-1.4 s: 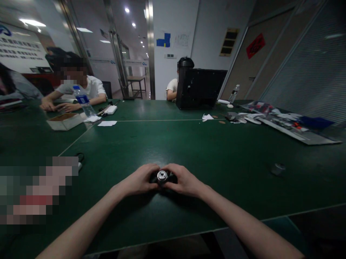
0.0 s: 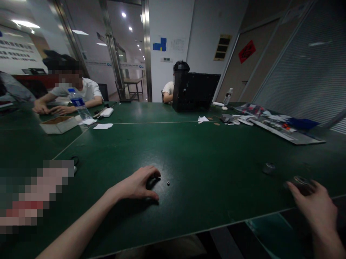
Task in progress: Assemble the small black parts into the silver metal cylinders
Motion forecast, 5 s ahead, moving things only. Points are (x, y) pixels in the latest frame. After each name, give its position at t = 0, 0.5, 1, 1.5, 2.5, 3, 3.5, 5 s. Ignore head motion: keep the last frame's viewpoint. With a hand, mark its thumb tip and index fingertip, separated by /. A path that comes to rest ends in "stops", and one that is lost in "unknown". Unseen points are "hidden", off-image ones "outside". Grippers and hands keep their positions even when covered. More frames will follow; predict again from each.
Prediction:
large silver metal cylinder: (303, 186) (291, 183) stops
small black part: (168, 183) (168, 183) (164, 183) (161, 178) (162, 179) (162, 180) (161, 182) hidden
right hand: (291, 184)/(301, 178) (180, 186)/(176, 179) (166, 186)/(164, 185) (164, 177)/(160, 177) (165, 179)/(160, 177) (164, 185)/(160, 178) (164, 187)/(160, 183) unknown

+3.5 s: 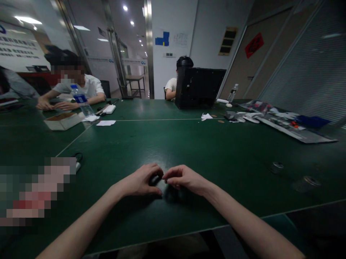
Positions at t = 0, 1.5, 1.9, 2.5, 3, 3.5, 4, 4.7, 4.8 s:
small silver metal cylinder: (277, 168) (277, 168) (277, 168) (223, 174) (168, 181) (165, 183) (166, 182) (164, 180) (164, 180)
small black part: hidden hidden hidden hidden hidden (165, 182) (166, 180) (163, 175) (164, 174)
left hand: (163, 194)/(164, 179) (164, 194)/(164, 178) (164, 194)/(164, 178) (164, 194)/(164, 178) (164, 193)/(163, 178) (163, 191)/(163, 179) (163, 192)/(162, 180) (164, 184)/(162, 181) (164, 183)/(162, 181)

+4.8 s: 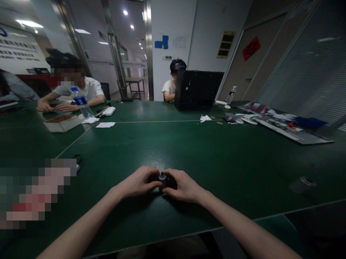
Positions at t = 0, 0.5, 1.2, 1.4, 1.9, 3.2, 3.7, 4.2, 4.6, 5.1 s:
small black part: (162, 176) (162, 169) (163, 168) (162, 168) (161, 171) (162, 168) (161, 170) (160, 168) (161, 169) (163, 178)
left hand: (163, 184)/(161, 183) (162, 176)/(162, 179) (163, 175)/(162, 182) (164, 181)/(164, 180) (162, 182)/(162, 182) (163, 171)/(161, 181) (167, 189)/(168, 179) (165, 184)/(167, 176) (165, 183)/(165, 174) (165, 187)/(165, 177)
right hand: (164, 192)/(161, 178) (165, 188)/(161, 174) (162, 188)/(162, 175) (163, 189)/(162, 174) (168, 187)/(163, 174) (166, 187)/(166, 173) (165, 189)/(165, 168) (166, 187)/(164, 173) stops

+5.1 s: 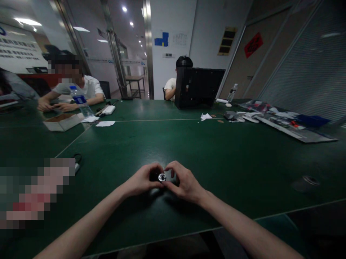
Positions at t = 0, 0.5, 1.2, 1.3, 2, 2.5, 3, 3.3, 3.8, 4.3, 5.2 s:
small silver metal cylinder: (162, 178) (162, 181) (161, 180) (162, 180) (219, 156) (286, 171) (288, 174) (291, 177) stops
small black part: (162, 177) (164, 178) (170, 181) stops
left hand: (165, 186)/(164, 177) (166, 187)/(165, 178) (165, 188)/(165, 178) (165, 189)/(165, 176) (164, 191)/(164, 165) (164, 192)/(166, 168) (165, 196)/(165, 170) (164, 194)/(165, 175) (161, 186)/(162, 178) stops
right hand: (165, 185)/(165, 174) (167, 177)/(166, 175) (171, 184)/(169, 177) (169, 184)/(168, 176) (219, 163)/(219, 155) (283, 175)/(284, 170) unknown

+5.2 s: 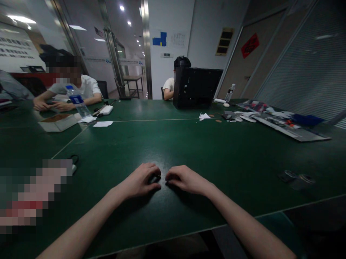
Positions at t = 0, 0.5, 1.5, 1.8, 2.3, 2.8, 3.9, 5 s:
large silver metal cylinder: (302, 182) (302, 182) hidden hidden hidden hidden hidden (295, 178)
small silver metal cylinder: (288, 176) (288, 176) (288, 176) (288, 176) (288, 176) (288, 176) (287, 177) (277, 170)
small black part: (167, 180) (166, 173) hidden hidden hidden hidden hidden hidden
right hand: (170, 182)/(166, 182) (169, 172)/(166, 172) (265, 159)/(264, 156) (293, 172)/(294, 170) (294, 171)/(294, 170) (297, 170)/(298, 171) (291, 173)/(293, 170) (278, 169)/(286, 162)

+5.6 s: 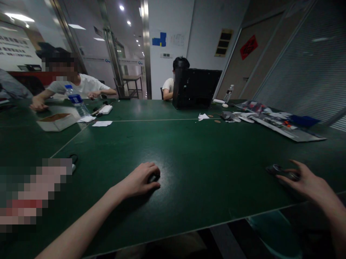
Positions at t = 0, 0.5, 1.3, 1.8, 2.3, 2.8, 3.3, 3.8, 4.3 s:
large silver metal cylinder: (291, 177) (273, 171) (164, 188) (162, 186) (161, 186) (159, 186) (159, 184) (158, 179) (161, 179)
small black part: hidden hidden (164, 184) (162, 182) (161, 183) (159, 184) (159, 180) (158, 166) (161, 166)
left hand: (160, 185)/(160, 178) (160, 185)/(160, 178) (157, 184)/(159, 176) (159, 177)/(158, 176) (163, 196)/(160, 181) (158, 193)/(163, 182) (159, 193)/(160, 181) (158, 178)/(162, 172) (159, 178)/(165, 171)
right hand: (278, 174)/(290, 161) (258, 172)/(270, 150) (168, 204)/(156, 171) (162, 201)/(157, 175) (158, 201)/(157, 182) (161, 199)/(156, 182) (159, 200)/(161, 184) (159, 202)/(159, 170) (162, 191)/(162, 165)

